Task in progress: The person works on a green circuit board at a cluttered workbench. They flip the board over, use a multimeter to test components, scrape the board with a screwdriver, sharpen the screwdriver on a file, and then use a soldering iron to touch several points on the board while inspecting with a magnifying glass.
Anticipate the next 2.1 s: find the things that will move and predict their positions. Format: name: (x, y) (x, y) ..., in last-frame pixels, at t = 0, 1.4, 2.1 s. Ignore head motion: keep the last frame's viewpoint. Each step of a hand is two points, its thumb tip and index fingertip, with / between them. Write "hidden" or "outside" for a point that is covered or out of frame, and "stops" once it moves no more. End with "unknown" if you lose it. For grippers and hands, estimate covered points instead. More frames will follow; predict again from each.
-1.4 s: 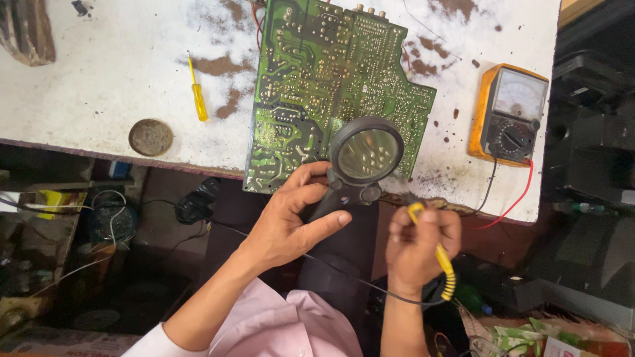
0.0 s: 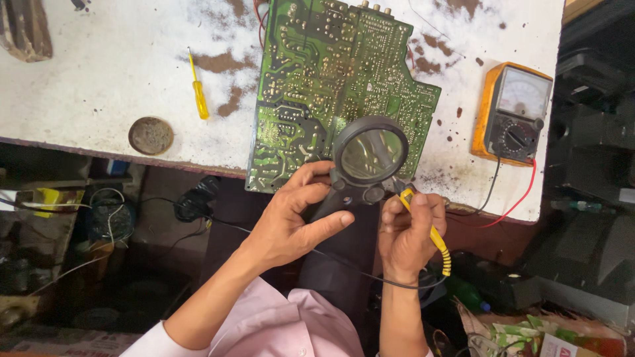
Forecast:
yellow-handled soldering iron: (409, 199) (455, 233) (409, 200)
right hand: (422, 197)/(416, 204) (472, 235)/(458, 237) (422, 199)/(417, 205)

